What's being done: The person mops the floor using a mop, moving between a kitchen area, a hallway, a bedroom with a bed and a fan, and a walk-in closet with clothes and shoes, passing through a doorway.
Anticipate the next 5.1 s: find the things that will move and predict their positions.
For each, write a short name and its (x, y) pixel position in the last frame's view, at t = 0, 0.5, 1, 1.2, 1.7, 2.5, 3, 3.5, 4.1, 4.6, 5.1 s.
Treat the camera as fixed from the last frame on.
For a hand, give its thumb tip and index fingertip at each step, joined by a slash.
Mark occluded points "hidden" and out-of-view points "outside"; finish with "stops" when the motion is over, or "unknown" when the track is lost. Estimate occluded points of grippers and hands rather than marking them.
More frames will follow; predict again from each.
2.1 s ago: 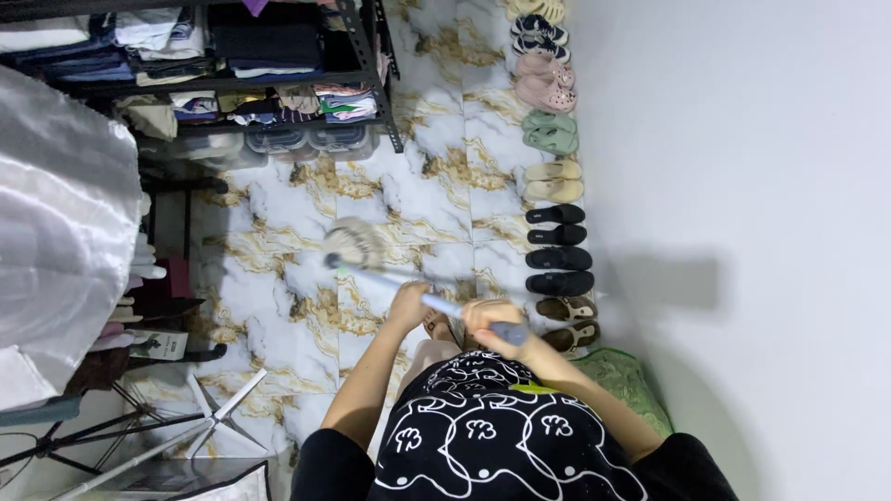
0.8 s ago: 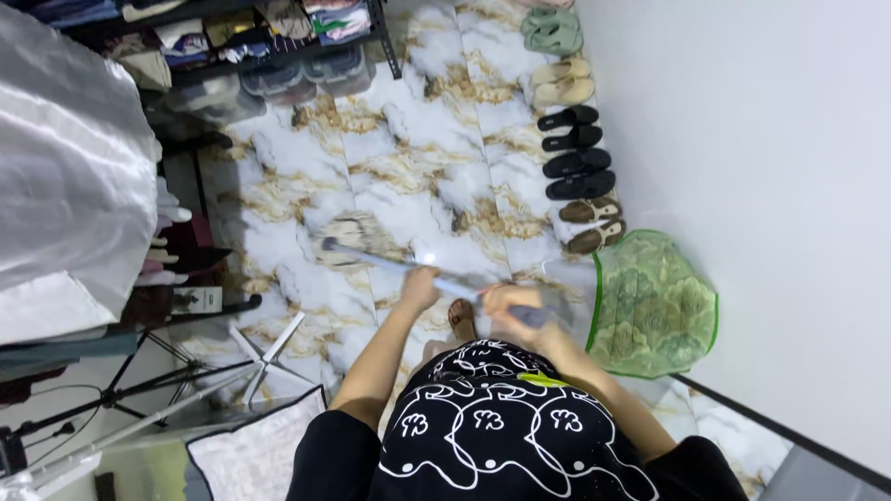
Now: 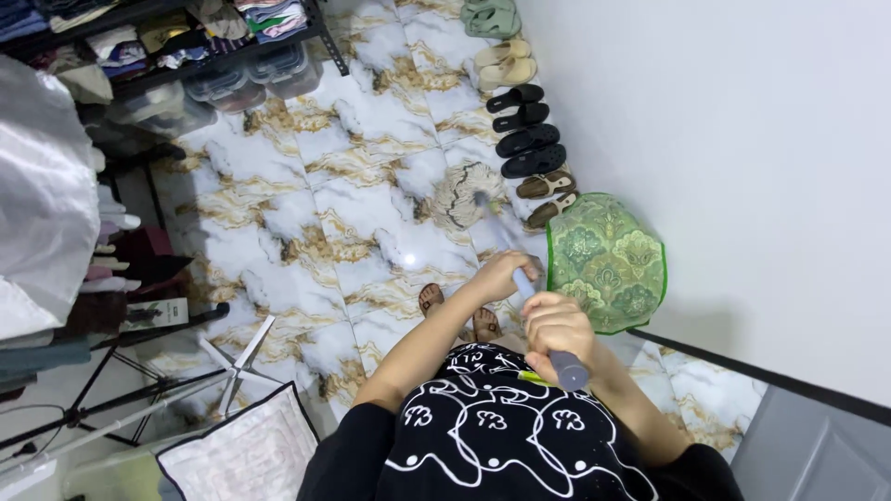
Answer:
string mop with blue-grey handle: (507, 245) (379, 307) (538, 277) (514, 297) (354, 395) (502, 437) (415, 472) outside outside outside outside
left hand: (527, 279)/(529, 275) (427, 308)/(424, 307) (578, 291)/(568, 289) (554, 315)/(546, 312) (405, 378)/(403, 373) (546, 434)/(542, 425) (460, 436)/(450, 442) (666, 475)/(648, 468) (501, 480)/(490, 480) (602, 484)/(598, 480) outside
right hand: (524, 356)/(549, 358) (478, 333)/(488, 335) (636, 372)/(656, 377) (598, 417)/(626, 412) (446, 444)/(458, 441) outside outside outside outside outside outside

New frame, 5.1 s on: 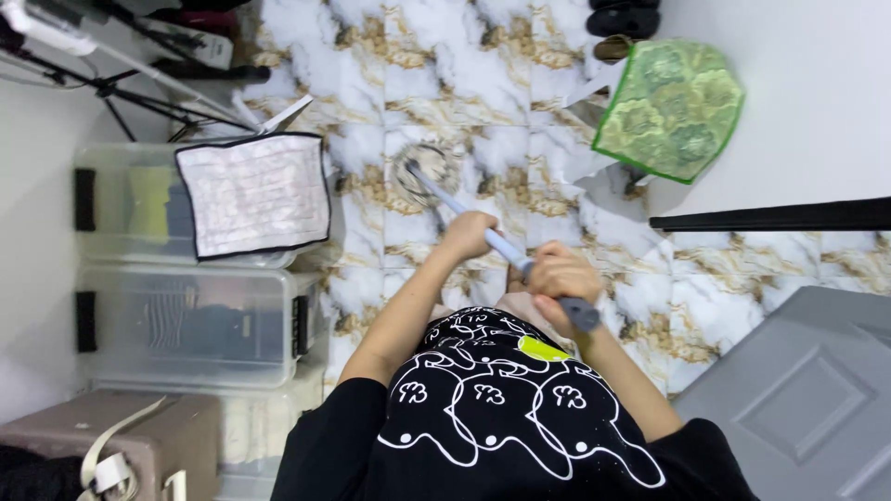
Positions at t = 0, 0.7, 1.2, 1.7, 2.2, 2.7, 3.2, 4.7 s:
string mop with blue-grey handle: (457, 207) (342, 302) (330, 263) (487, 271) (640, 245) (722, 338) (738, 275) (821, 303)
left hand: (502, 237)/(491, 236) (421, 294)/(416, 296) (395, 270)/(392, 272) (531, 280)/(522, 281) (625, 276)/(620, 266) (711, 358)/(702, 353) (695, 304)/(687, 291) (785, 335)/(774, 326)
right hand: (533, 296)/(547, 300) (429, 338)/(451, 336) (380, 358)/(398, 356) (587, 378)/(598, 385) (678, 386)/(688, 388) outside (773, 406)/(787, 417) (883, 418)/outside

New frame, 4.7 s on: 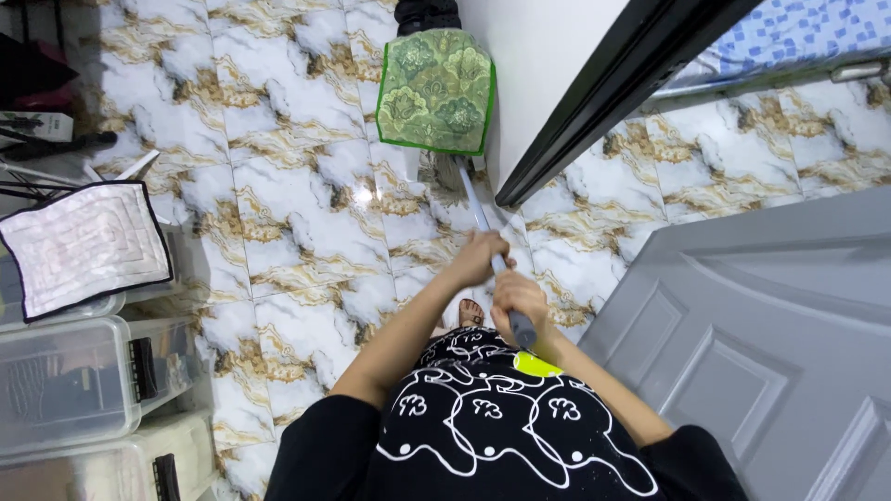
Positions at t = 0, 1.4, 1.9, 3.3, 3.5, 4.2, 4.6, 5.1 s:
string mop with blue-grey handle: (482, 223) (392, 293) (506, 294) (543, 449) (474, 447) (539, 487) (489, 494) outside
left hand: (510, 266)/(502, 260) (435, 296)/(433, 286) (539, 317)/(532, 308) (551, 442)/(547, 432) (503, 431)/(504, 423) (565, 460)/(571, 450) (522, 471)/(522, 460) (319, 475)/(324, 467)
right hand: (491, 309)/(501, 311) (505, 332)/(512, 330) (544, 427)/(568, 421) outside outside outside outside outside

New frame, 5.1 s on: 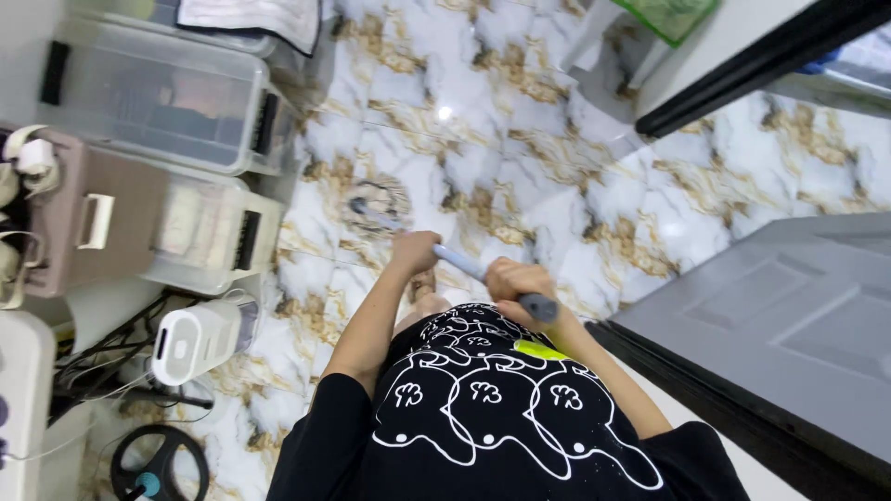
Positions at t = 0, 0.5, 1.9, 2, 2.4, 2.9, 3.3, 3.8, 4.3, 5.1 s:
string mop with blue-grey handle: (397, 228) (421, 191) outside outside outside outside outside (287, 33) (437, 120) (302, 149)
left hand: (435, 254)/(438, 250) (467, 228)/(469, 224) (504, 86)/(496, 82) (491, 74)/(484, 70) (392, 18)/(385, 17) (413, 39)/(407, 42) (423, 56)/(415, 54) (356, 108)/(355, 106) (486, 191)/(479, 187) (379, 191)/(376, 190)
right hand: (493, 305)/(508, 305) (461, 270)/(474, 280) outside outside outside outside outside (318, 9)/(345, 27) (377, 178)/(400, 184) (324, 192)/(348, 198)

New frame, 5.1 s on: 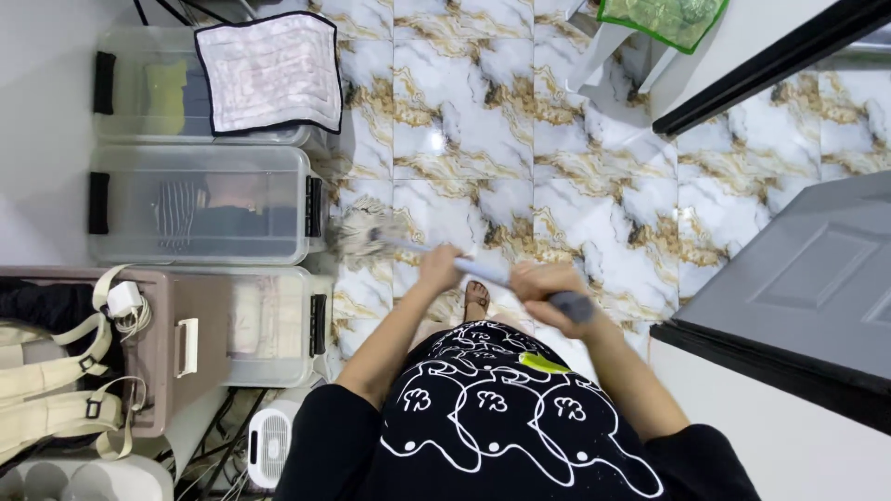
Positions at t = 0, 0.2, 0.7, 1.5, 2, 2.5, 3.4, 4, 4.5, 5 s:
string mop with blue-grey handle: (420, 250) (483, 253) (439, 306) (539, 399) (490, 431) (453, 438) (399, 482) outside outside outside
left hand: (470, 263)/(465, 262) (528, 276)/(512, 275) (487, 325)/(476, 322) (566, 391)/(554, 385) (515, 413)/(516, 405) (485, 412)/(486, 407) (444, 464)/(438, 451) (552, 497)/(542, 485) (471, 488)/(467, 479) (533, 483)/(534, 477)
right hand: (522, 314)/(539, 313) (528, 363)/(544, 360) (479, 463)/(506, 455) outside outside outside outside outside outside outside

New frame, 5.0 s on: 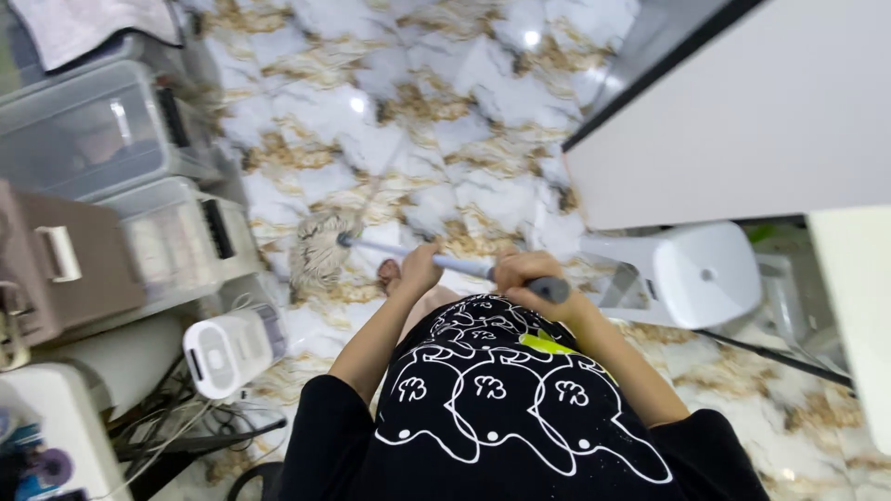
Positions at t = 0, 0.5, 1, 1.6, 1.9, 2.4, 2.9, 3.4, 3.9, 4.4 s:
string mop with blue-grey handle: (401, 252) (624, 227) (537, 278) (566, 304) (652, 306) (482, 350) (595, 366) (666, 407) (406, 467) (375, 453)
left hand: (438, 260)/(437, 256) (626, 258)/(615, 254) (556, 299)/(551, 283) (587, 310)/(584, 304) (645, 327)/(633, 320) (516, 352)/(506, 338) (604, 347)/(606, 343) (679, 391)/(669, 383) (452, 414)/(454, 404) (437, 407)/(438, 401)
right hand: (507, 295)/(517, 297) (712, 357)/(734, 361) (704, 379)/(722, 375) (732, 412)/(756, 419) (701, 447)/(734, 459) (627, 410)/(638, 407) (813, 482)/(823, 480) outside outside outside

